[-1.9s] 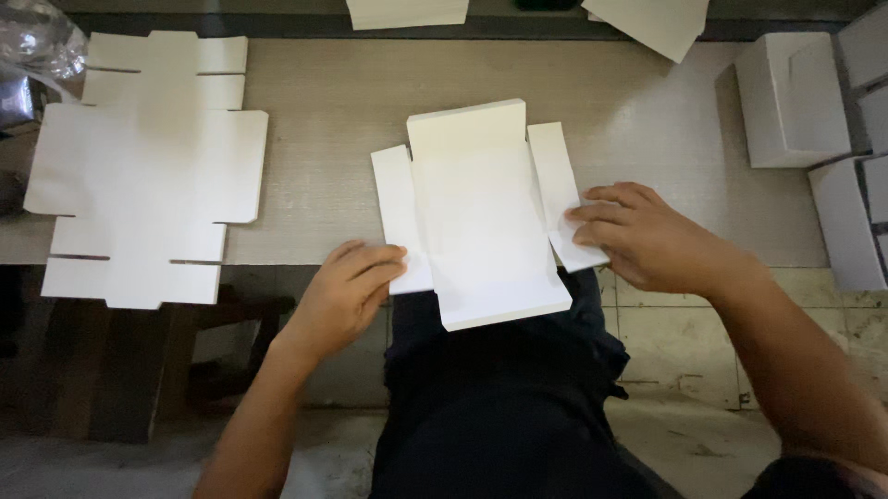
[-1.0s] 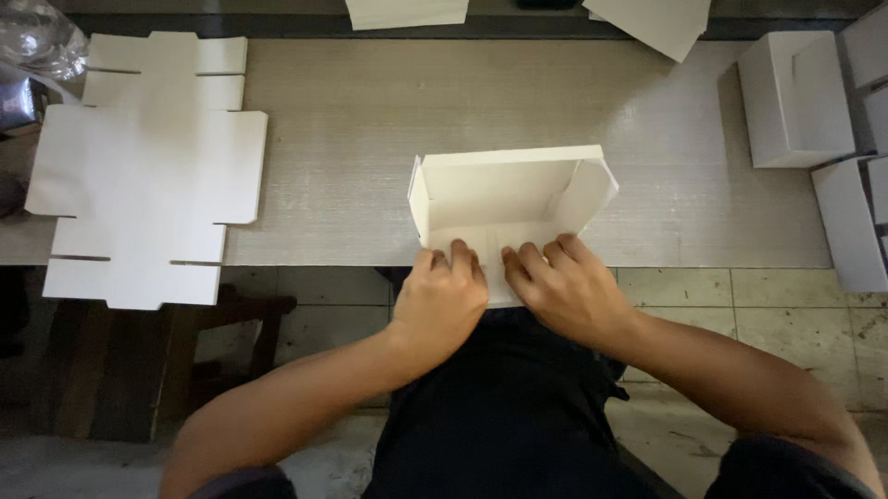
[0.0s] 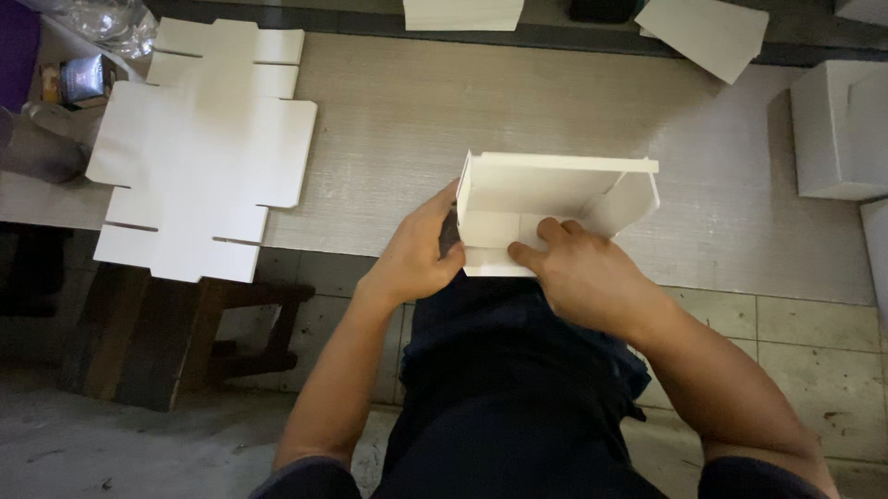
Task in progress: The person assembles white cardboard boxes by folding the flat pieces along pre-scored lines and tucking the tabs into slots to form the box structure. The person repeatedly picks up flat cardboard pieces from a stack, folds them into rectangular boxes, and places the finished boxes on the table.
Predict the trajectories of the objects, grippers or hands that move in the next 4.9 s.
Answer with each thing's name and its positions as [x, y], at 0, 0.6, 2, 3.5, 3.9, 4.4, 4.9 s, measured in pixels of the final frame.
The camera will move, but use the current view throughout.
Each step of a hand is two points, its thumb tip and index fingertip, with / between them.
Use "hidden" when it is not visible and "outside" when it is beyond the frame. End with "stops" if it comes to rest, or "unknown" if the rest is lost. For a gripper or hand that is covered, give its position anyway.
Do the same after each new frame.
white cardboard box folded from a blank: [544, 211] [546, 201] [515, 183] [534, 181] [533, 197] [537, 193] [541, 190]
left hand: [464, 244]/[473, 167] [482, 234]/[471, 178] [488, 245]/[503, 245] [519, 247]/[519, 245] [506, 267]/[502, 261] [502, 260]/[502, 252] [525, 294]/[504, 253]
right hand: [540, 272]/[520, 249] [500, 254]/[502, 226] [538, 263]/[540, 258] [527, 296]/[552, 261] [543, 276]/[544, 275] [544, 282]/[549, 272] [572, 267]/[563, 251]

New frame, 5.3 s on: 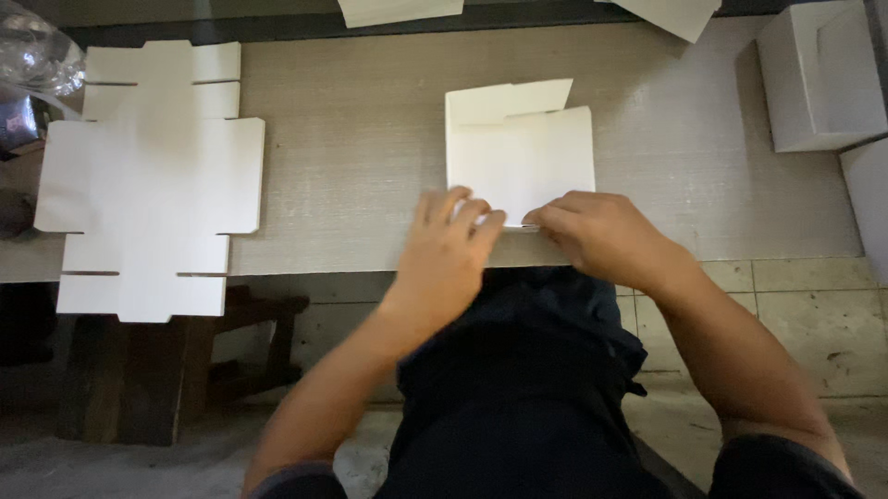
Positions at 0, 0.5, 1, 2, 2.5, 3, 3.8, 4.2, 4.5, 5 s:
white cardboard box folded from a blank: [519, 158] [526, 163] [525, 178] [499, 188] [506, 189] [510, 195] [510, 195] [510, 195] [509, 193] [509, 188]
left hand: [486, 235]/[502, 222] [514, 230]/[495, 232] [500, 231]/[489, 229] [447, 211]/[445, 203] [448, 223]/[452, 219] [455, 219]/[454, 216] [460, 222]/[451, 211] [473, 232]/[456, 209] [473, 210]/[473, 196] [495, 212]/[490, 216]
right hand: [547, 232]/[535, 228] [518, 218]/[519, 207] [581, 168]/[611, 108] [573, 141]/[559, 114] [568, 130]/[575, 135] [567, 144]/[582, 155] [586, 187]/[576, 167] [553, 179]/[574, 164] [525, 169]/[559, 162] [536, 193]/[538, 196]

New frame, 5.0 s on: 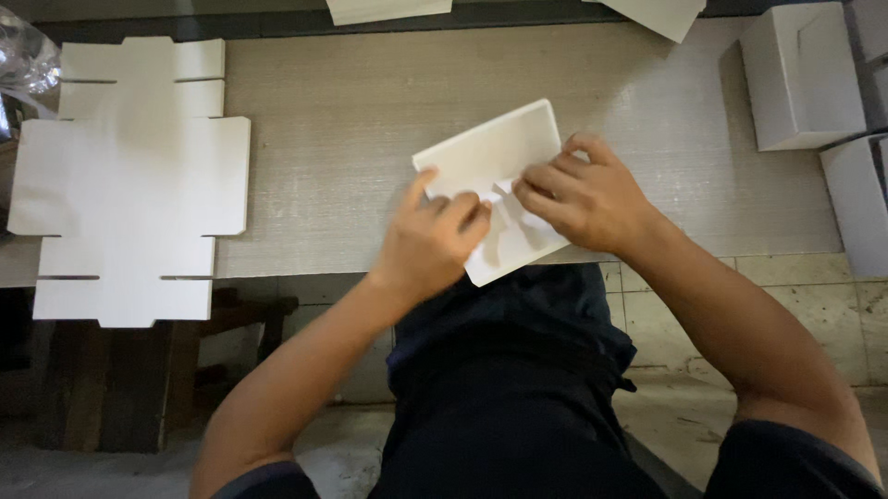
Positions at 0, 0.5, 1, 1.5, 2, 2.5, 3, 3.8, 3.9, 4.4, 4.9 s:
white cardboard box folded from a blank: [499, 187] [502, 185] [510, 196] [508, 194] [509, 180] [503, 169] [496, 155] [511, 161] [510, 161] [483, 171] [476, 174]
left hand: [486, 211]/[481, 215] [495, 248]/[495, 248] [452, 239]/[450, 178] [446, 240]/[450, 175] [458, 218]/[448, 172] [454, 207]/[437, 156] [443, 233]/[460, 207] [482, 231]/[490, 226] [483, 236]/[495, 230] [446, 234]/[442, 228] [487, 221]/[493, 214]
right hand: [526, 192]/[528, 195] [521, 229]/[505, 216] [505, 217]/[511, 220] [506, 250]/[504, 221] [514, 229]/[500, 213] [465, 255]/[463, 208] [487, 233]/[483, 214] [512, 242]/[513, 203] [508, 241]/[514, 202] [538, 201]/[532, 183] [512, 248]/[527, 230]

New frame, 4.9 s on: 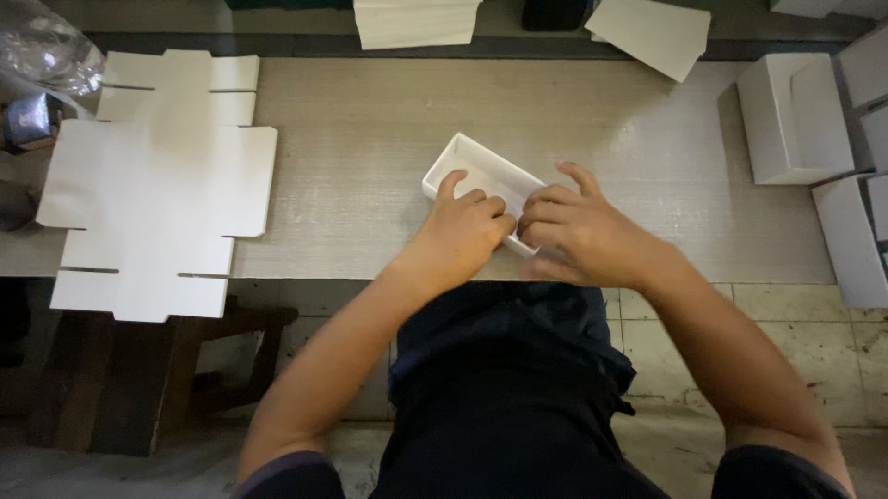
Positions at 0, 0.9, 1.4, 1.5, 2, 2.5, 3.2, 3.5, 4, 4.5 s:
white cardboard box folded from a blank: [490, 191] [507, 196] [531, 172] [530, 174] [544, 181] [521, 196] [521, 193] [531, 192] [578, 190] [806, 121]
white rectangular insert card: [647, 37] [647, 37] [647, 37] [647, 37] [662, 19] [547, 174] [510, 197] [507, 204] [526, 201] hidden
left hand: [498, 236]/[504, 230] [494, 255]/[495, 242] [456, 227]/[421, 133] [460, 228]/[427, 136] [476, 238]/[434, 143] [471, 242]/[442, 152] [471, 243]/[449, 158] [472, 243]/[450, 159] [478, 240]/[452, 162] [472, 218]/[449, 152]
right hand: [522, 262]/[537, 245] [532, 293]/[528, 265] [540, 222]/[534, 206] [556, 187]/[542, 161] [674, 62]/[677, 55] [582, 175]/[579, 184] [554, 225]/[547, 215] [500, 248]/[500, 207] [524, 237]/[527, 210] [670, 199]/[683, 190]

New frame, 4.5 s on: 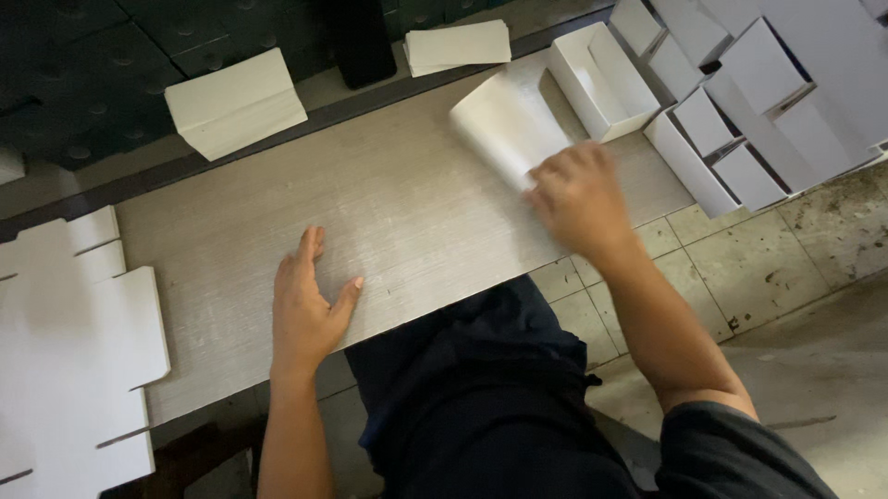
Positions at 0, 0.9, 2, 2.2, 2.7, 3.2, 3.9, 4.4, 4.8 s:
white cardboard box folded from a blank: [511, 132] [496, 154] stops
flat white die-cut box blank: [62, 349] [62, 349] [62, 349] [62, 349] [62, 349] [57, 357] [1, 367] [311, 257] [376, 181]
left hand: [360, 279]/[312, 230] [321, 272]/[293, 240] [154, 332]/[141, 342] [154, 331]/[140, 345] [162, 331]/[131, 355] [155, 332]/[144, 350] [2, 361]/[6, 336] [88, 341]/[112, 302] [231, 323]/[151, 302]
right hand: [527, 191]/[535, 179] [402, 159]/[400, 140] [391, 192]/[383, 186] [391, 192]/[384, 184] [392, 191]/[384, 187] [394, 191]/[386, 185] [402, 184]/[395, 177] [470, 208]/[466, 188] [520, 164]/[522, 139]

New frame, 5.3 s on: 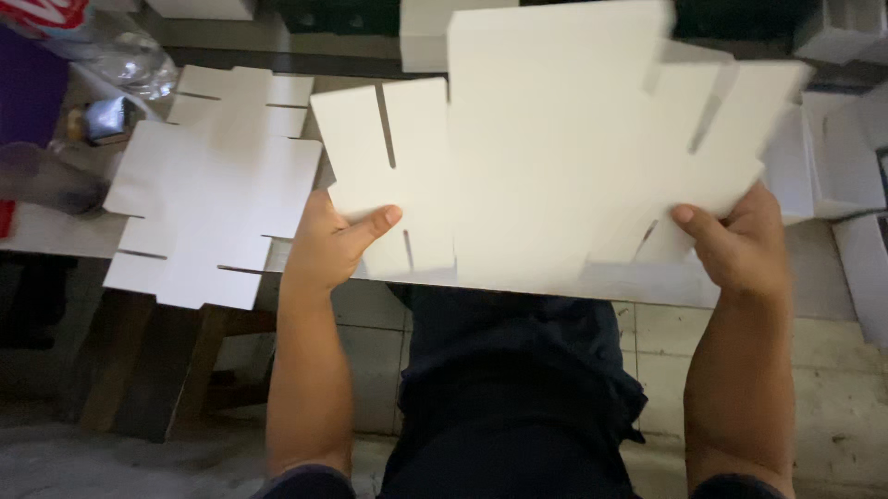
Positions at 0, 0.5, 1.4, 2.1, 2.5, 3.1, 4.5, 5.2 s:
flat white die-cut box blank: [541, 159] [523, 228] [518, 226] [516, 228] [507, 230] [496, 222] [485, 227] [566, 150]
left hand: [397, 209]/[349, 233] [435, 240]/[424, 235] [423, 244]/[414, 239] [436, 237]/[423, 233] [416, 231]/[415, 218] [467, 208]/[456, 146] [439, 218]/[411, 173] [392, 219]/[397, 209]
right hand: [682, 207]/[693, 164] [590, 207]/[608, 182] [639, 225]/[665, 202] [556, 239]/[577, 214] [626, 218]/[640, 192] [619, 228]/[623, 223] [620, 231]/[628, 217] [684, 219]/[693, 226]

